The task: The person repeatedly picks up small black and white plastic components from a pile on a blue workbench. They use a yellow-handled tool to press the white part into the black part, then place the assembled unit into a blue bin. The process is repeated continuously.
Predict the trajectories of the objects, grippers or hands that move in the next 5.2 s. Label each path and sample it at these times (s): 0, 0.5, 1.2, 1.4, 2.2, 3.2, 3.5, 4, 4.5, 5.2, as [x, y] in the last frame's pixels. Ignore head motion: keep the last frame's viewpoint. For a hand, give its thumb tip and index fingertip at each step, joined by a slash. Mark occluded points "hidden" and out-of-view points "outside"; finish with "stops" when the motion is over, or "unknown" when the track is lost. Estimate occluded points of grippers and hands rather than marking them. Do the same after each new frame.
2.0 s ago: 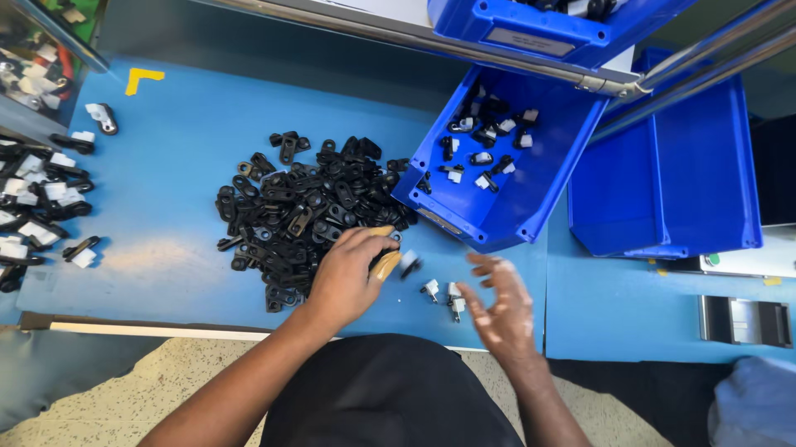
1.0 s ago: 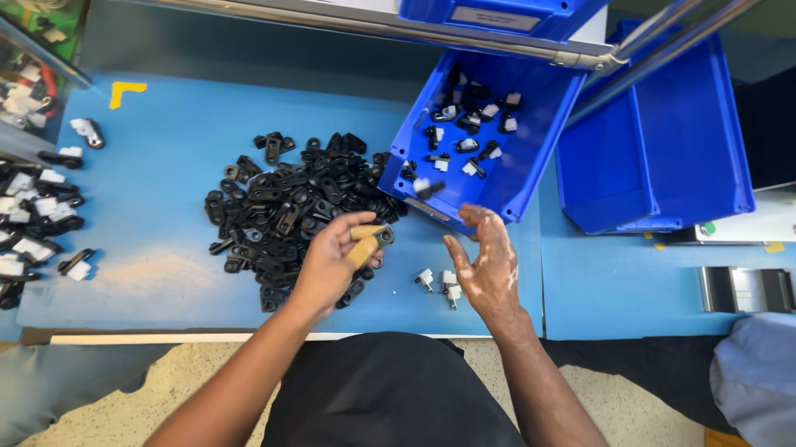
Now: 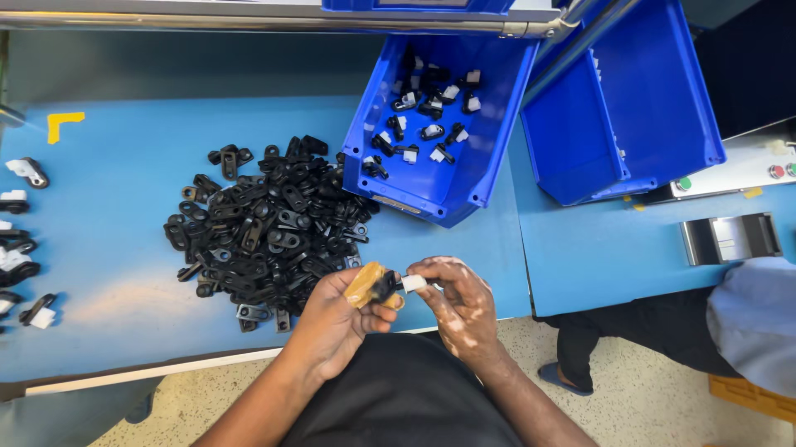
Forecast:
black plastic link: [388, 284] [401, 288] [402, 292] [407, 285] [381, 267] [372, 300] [376, 227] [383, 113] stops
white plastic insert: [414, 283] [414, 282] [416, 281] [423, 286] [405, 283] [357, 321] [367, 332] [389, 116] stops
white plastic insert: [420, 276] [420, 276] [420, 276] [420, 276] [420, 276] [420, 276] [420, 276] [420, 276] [420, 291] [402, 289]
left hand: [377, 283]/[393, 280] [390, 300]/[392, 272] [401, 288]/[395, 266] [378, 306]/[382, 269] [361, 281]/[341, 254] [355, 299]/[346, 266] [360, 296]/[347, 260] [330, 266]/[327, 251] [362, 277]/[362, 268] [375, 303]/[369, 284]
right hand: [418, 288]/[421, 268] [414, 293]/[413, 272] [406, 299]/[423, 275] [414, 300]/[435, 277] [378, 287]/[393, 270] [341, 339]/[388, 283] [362, 347]/[399, 289] [453, 255]/[465, 239] [422, 297]/[424, 279] [402, 301]/[405, 275]

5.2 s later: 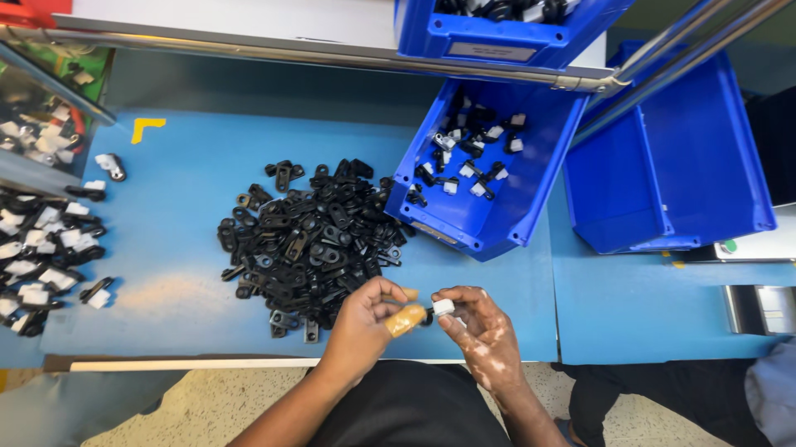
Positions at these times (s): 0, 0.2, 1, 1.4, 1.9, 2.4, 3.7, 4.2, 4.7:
black plastic link: [427, 315] [415, 306] [417, 304] [423, 306] [418, 297] [423, 305] [422, 297] [437, 308] [420, 317]
white plastic insert: [443, 307] [437, 304] [430, 303] [436, 302] [431, 308] [437, 306] [433, 312] [450, 317] [446, 331]
left hand: [414, 317]/[410, 297] [398, 333]/[413, 292] [413, 319]/[412, 294] [418, 326]/[419, 295] [411, 316]/[415, 284] [418, 326]/[421, 300] [419, 317]/[409, 281] [419, 316]/[412, 294] [407, 319]/[404, 299]
right hand: [440, 318]/[446, 294] [434, 318]/[437, 299] [429, 315]/[430, 296] [429, 317]/[434, 296] [422, 326]/[437, 297] [436, 317]/[437, 295] [420, 322]/[443, 302] [430, 329]/[461, 307] [420, 337]/[443, 315]

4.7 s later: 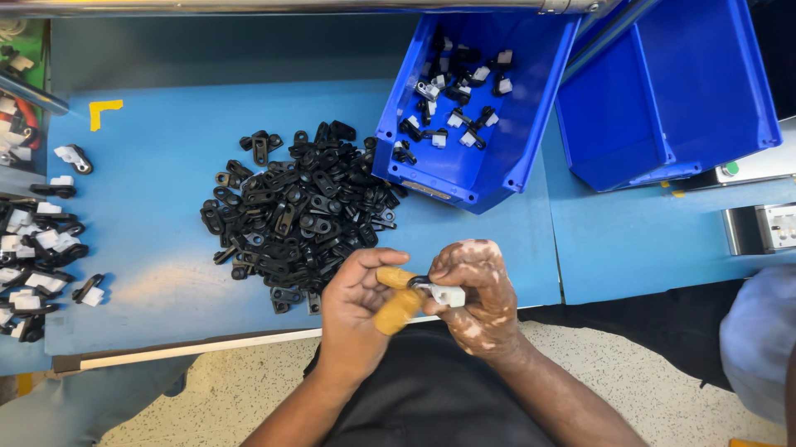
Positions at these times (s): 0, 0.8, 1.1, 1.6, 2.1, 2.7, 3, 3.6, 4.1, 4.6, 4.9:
black plastic link: [419, 283] [427, 258] [412, 245] [426, 264] [434, 265] hidden hidden hidden hidden hidden hidden
white plastic insert: [448, 296] [452, 278] [434, 277] [418, 294] [425, 294] hidden hidden hidden hidden hidden hidden
black plastic link: hidden hidden hidden hidden hidden hidden [405, 231] [432, 270] [439, 276] [427, 274] [427, 272]
white plastic insert: hidden hidden hidden hidden hidden [471, 281] [463, 276] [440, 275] [455, 274] [438, 286] [450, 275]
left hand: [406, 288]/[400, 268] [411, 273]/[393, 248] [418, 264]/[392, 236] [405, 262]/[400, 240] [408, 276]/[397, 235] [386, 272]/[385, 257] [403, 243]/[409, 226] [428, 274]/[433, 270] [431, 289]/[438, 260] [423, 288]/[427, 266] [434, 290]/[439, 262]
right hand: [422, 304]/[443, 278] [429, 276]/[445, 263] [423, 285]/[439, 259] [405, 298]/[429, 278] [403, 307]/[433, 274] [470, 279]/[481, 261] [460, 286]/[465, 276] [453, 286]/[451, 276] [452, 292]/[461, 263] [447, 288]/[447, 272] [445, 294]/[455, 264]

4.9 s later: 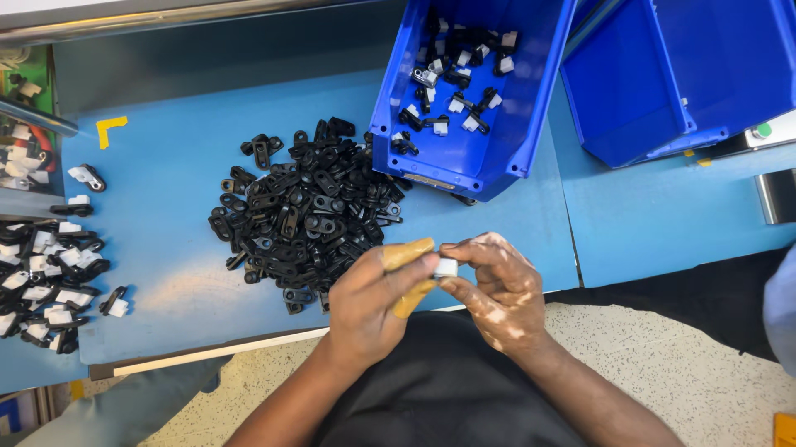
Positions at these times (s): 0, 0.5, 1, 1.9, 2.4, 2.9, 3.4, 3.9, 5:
black plastic link: [423, 265] [424, 261] [418, 261] [417, 261] [433, 266] [432, 265] [417, 239] [429, 245] hidden
white plastic insert: [445, 267] [442, 265] [431, 270] [432, 279] [425, 300] [426, 292] [420, 262] [433, 271] hidden
left hand: [430, 284]/[430, 255] [411, 275]/[406, 253] [407, 281]/[391, 248] [399, 258]/[395, 237] [422, 263]/[407, 236] [408, 263]/[397, 244] [391, 256]/[387, 234] [406, 252]/[399, 215] [380, 274]/[396, 245]
right hand: [442, 287]/[450, 255] [431, 283]/[449, 257] [413, 287]/[437, 258] [415, 298]/[430, 263] [406, 309]/[436, 273] [405, 313]/[443, 275] [405, 286]/[432, 244] [418, 288]/[443, 234] [429, 253]/[425, 226]

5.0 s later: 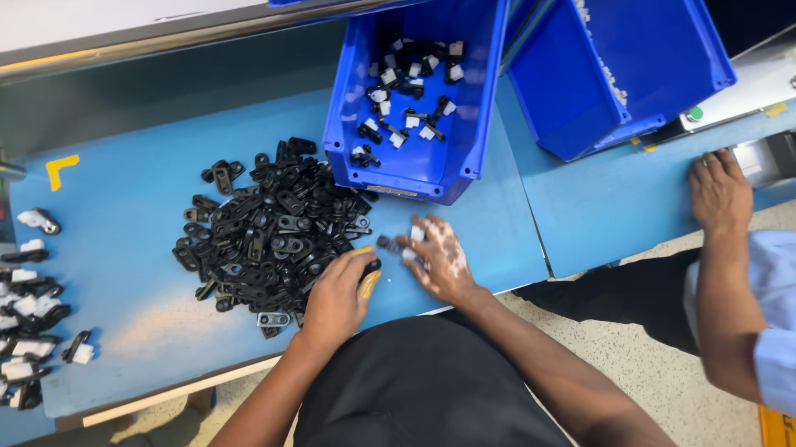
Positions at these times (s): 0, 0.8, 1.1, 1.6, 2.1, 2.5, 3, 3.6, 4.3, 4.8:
black plastic link: [371, 266] [366, 262] [374, 279] [386, 290] [381, 268] [384, 274] [382, 270] [384, 284] [394, 277] [389, 268]
white plastic insert: [409, 253] [401, 256] [389, 265] [386, 275] [393, 273] [399, 276] [394, 272] [398, 283] [406, 282] [414, 268]
left hand: [358, 287]/[371, 257] [348, 269]/[352, 245] [359, 276]/[369, 260] [372, 287]/[375, 267] [376, 282]/[373, 253] [380, 292]/[384, 261] [379, 278]/[383, 259] [389, 296]/[381, 273] [383, 293]/[368, 265] [370, 288]/[357, 268]
right hand: [406, 262]/[401, 235] [400, 261]/[398, 247] [397, 270]/[396, 255] [395, 279]/[385, 262] [390, 287]/[399, 257] [393, 293]/[402, 264] [400, 282]/[397, 259] [400, 297]/[395, 265] [393, 304]/[411, 264] [391, 291]/[402, 264]

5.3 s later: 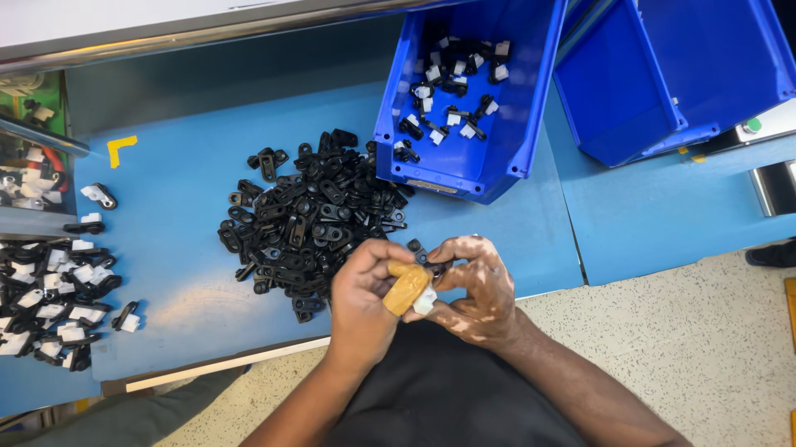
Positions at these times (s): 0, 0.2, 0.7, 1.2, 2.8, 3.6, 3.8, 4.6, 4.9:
black plastic link: hidden hidden hidden hidden [395, 210] [422, 279] [427, 278] [437, 270] [432, 273]
white plastic insert: [461, 274] [461, 274] [461, 274] [461, 274] hidden [444, 266] stops
left hand: [417, 283]/[409, 260] [410, 269]/[411, 245] [409, 253]/[408, 229] [415, 256]/[401, 238] [387, 223]/[392, 195] [416, 262]/[428, 253] [412, 262]/[431, 258] [432, 283]/[439, 253] [428, 275]/[438, 253]
right hand: [408, 314]/[442, 282] [409, 318]/[456, 276] [420, 313]/[456, 260] [419, 307]/[450, 255] [440, 255]/[431, 242] [448, 278]/[454, 259] [451, 273]/[451, 262] [450, 288]/[461, 256] [449, 282]/[454, 261]

